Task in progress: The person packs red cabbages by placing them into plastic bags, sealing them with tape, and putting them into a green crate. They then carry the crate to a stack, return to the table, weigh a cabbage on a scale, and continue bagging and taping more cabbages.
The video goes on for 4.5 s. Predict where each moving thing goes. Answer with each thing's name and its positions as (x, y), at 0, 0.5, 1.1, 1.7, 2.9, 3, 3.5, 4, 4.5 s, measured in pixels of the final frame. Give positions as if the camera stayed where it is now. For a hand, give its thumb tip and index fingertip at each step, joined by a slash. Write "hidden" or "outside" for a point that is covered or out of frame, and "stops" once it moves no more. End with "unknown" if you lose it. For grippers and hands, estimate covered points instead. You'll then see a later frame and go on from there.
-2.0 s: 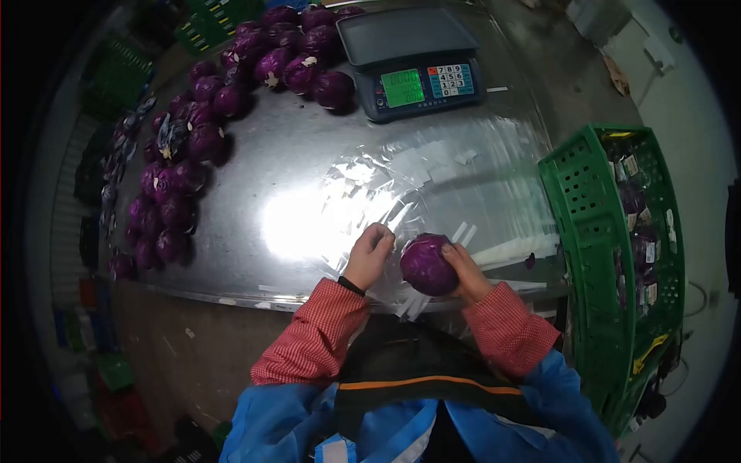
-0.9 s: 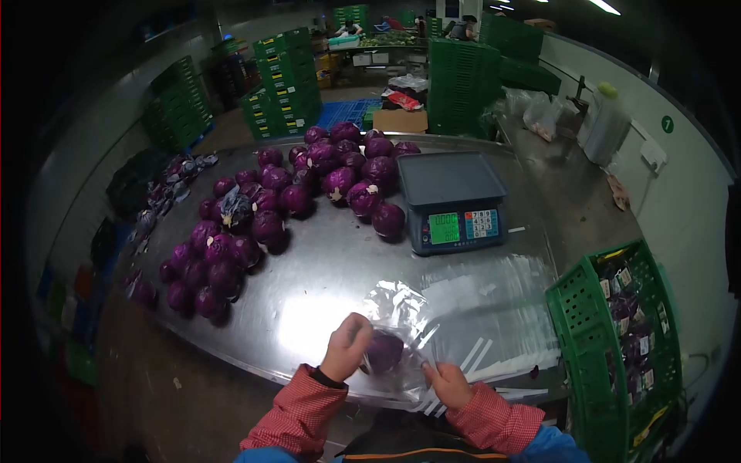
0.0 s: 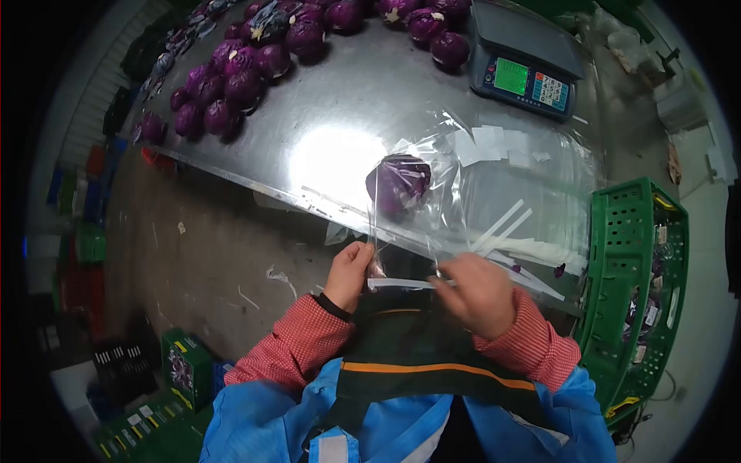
red cabbage: (398, 183) (388, 181) (388, 181) (383, 167) (662, 357) (638, 367) (620, 373) stops
clear plastic bag: (413, 203) (394, 199) (399, 202) (385, 159) (667, 362) (640, 370) (620, 373) (619, 365) (619, 371)
white tape strip: (399, 284) (358, 282) (468, 251) hidden hidden hidden hidden hidden hidden
green crate of bagged cabbages: (637, 295) (637, 295) (637, 295) (637, 295) (637, 295) (637, 295) (637, 295) (634, 315) (642, 329)
left hand: (369, 243)/(374, 258) (358, 241)/(360, 256) (355, 252)/(347, 237) (318, 148)/(318, 160) (679, 327)/(655, 337) (659, 351)/(631, 349) (662, 320)/(659, 306) (666, 205)/(662, 195) (684, 224)/(678, 217)
right hand: (439, 279)/(448, 267) (362, 280)/(369, 273) (478, 228)/(480, 201) (454, 133)/(455, 150) (658, 373)/(646, 367) (641, 376)/(618, 379) (631, 383)/(629, 385) (627, 412)/(626, 409) (609, 442)/(609, 438)

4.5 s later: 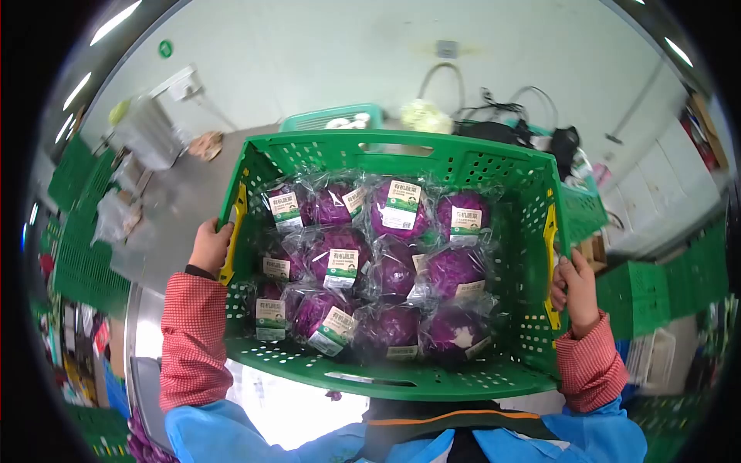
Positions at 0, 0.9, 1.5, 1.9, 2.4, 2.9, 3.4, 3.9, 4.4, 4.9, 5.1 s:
red cabbage: (455, 335) outside hidden hidden hidden hidden hidden hidden hidden hidden hidden
clear plastic bag: (457, 333) outside hidden hidden hidden hidden hidden hidden hidden hidden hidden
green crate of bagged cabbages: (391, 264) outside hidden hidden outside outside outside outside outside outside outside
left hand: (233, 222)/(230, 231) (553, 391)/(544, 381) unknown

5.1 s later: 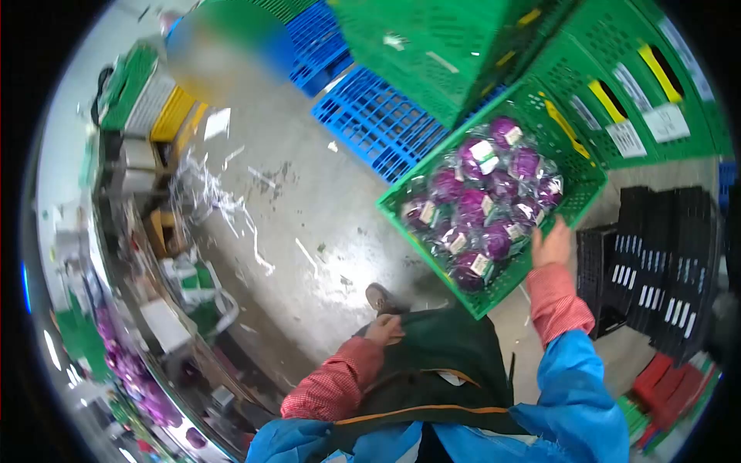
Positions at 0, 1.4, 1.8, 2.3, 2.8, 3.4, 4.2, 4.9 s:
green folding crate: (205, 5) (205, 5) (205, 5) (242, 0) (175, 47) (106, 130) (89, 179) (83, 172)
left hand: (397, 317)/(398, 318) (215, 264)/(218, 269) (150, 146)/(152, 150) (184, 98)/(188, 106) unknown
right hand: (537, 230)/(559, 217) (269, 70)/(279, 69) (221, 20)/(227, 17) outside unknown

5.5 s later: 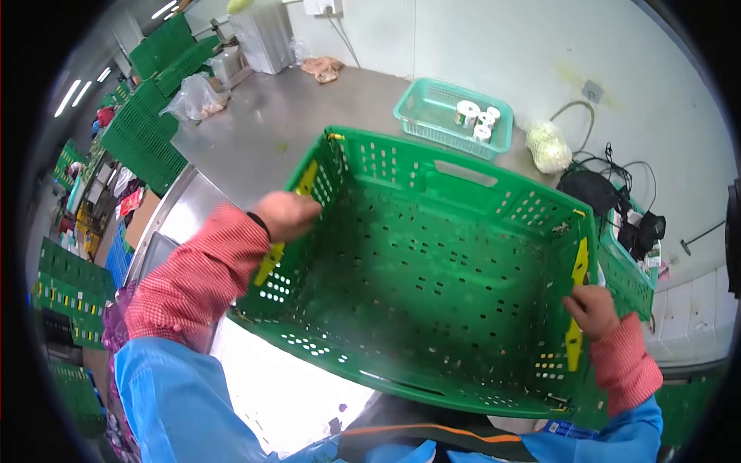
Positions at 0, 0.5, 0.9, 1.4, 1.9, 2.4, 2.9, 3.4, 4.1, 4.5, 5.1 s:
green folding crate: (423, 278) (427, 278) (433, 279) (430, 275) (378, 295) (428, 317) stops
red cabbage: outside outside outside outside outside outside outside (142, 335) (151, 326) (212, 360) (313, 415)
clear plastic bag: hidden hidden hidden hidden hidden hidden hidden hidden hidden (219, 419) (236, 423)
left hand: (318, 222)/(312, 213) (306, 206)/(284, 198) (298, 189)/(287, 190) (221, 219)/(224, 217) (294, 454)/(298, 451) outside outside (130, 361)/(129, 348) (127, 344)/(133, 334) (234, 435)/(212, 418) (275, 429)/(267, 427)
right hand: (559, 306)/(572, 307) (582, 270)/(596, 242) (594, 274)/(602, 245) (587, 267)/(595, 245) (392, 381)/(353, 367) outside/(207, 457) outside (131, 358)/(133, 323) (131, 335)/(146, 315) (184, 358)/(184, 358) (297, 416)/(289, 412)

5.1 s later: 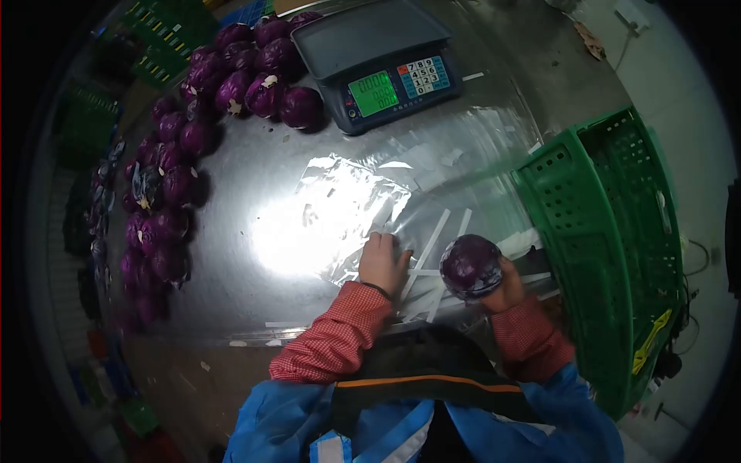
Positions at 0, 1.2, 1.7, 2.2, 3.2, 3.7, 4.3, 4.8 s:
red cabbage: (471, 266) (351, 248) (323, 241) (323, 241) (323, 241) (323, 241) (323, 241) (310, 240)
clear plastic bag: (353, 214) (339, 236) (344, 270) (345, 290) (322, 318) (324, 314) (333, 288) (289, 240)
white tape strip: hidden hidden (388, 310) (375, 349) (346, 386) (397, 367) hidden hidden
left hand: (406, 253)/(394, 244) (306, 218)/(314, 221) (294, 314)/(318, 324) (347, 328)/(351, 337) (325, 355)/(329, 361) (304, 349)/(309, 357) (302, 337)/(294, 327) (226, 237)/(236, 249)
right hand: (500, 255)/(472, 245) (374, 254)/(378, 252) (411, 310)/(410, 307) (395, 337)/(405, 330) (358, 393)/(359, 390) (431, 387)/(437, 381) (403, 296)/(394, 284) (343, 187)/(347, 207)

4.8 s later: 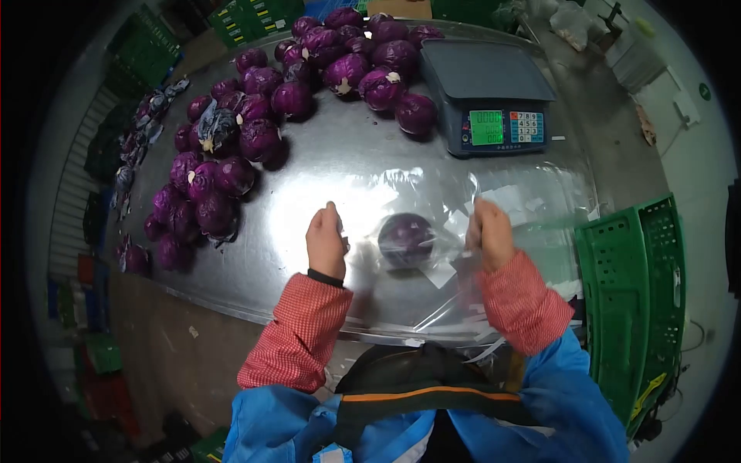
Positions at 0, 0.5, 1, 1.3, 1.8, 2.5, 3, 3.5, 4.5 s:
red cabbage: (406, 241) (404, 261) (650, 231) (653, 240) (641, 232) hidden hidden hidden (657, 235)
clear plastic bag: (408, 234) (407, 261) (664, 234) (660, 241) (643, 228) hidden hidden hidden (656, 235)
red cabbage: (416, 113) (416, 113) (416, 113) (416, 113) (416, 113) (421, 126) (480, 70) (467, 74) (537, 311)
left hand: (332, 209)/(340, 225) (374, 252)/(372, 244) (647, 205)/(641, 207) (663, 210)/(652, 218) (661, 215)/(664, 203) (412, 117)/(406, 110) (456, 43)/(456, 50) (434, 41)/(440, 52) (481, 283)/(474, 273)
right hand: (476, 202)/(474, 220) (437, 244)/(437, 238) (681, 267)/(674, 242) (678, 246)/(659, 244) (655, 229)/(657, 237) (427, 116)/(442, 133) (500, 66)/(503, 85) (496, 56)/(501, 80) (567, 301)/(545, 290)

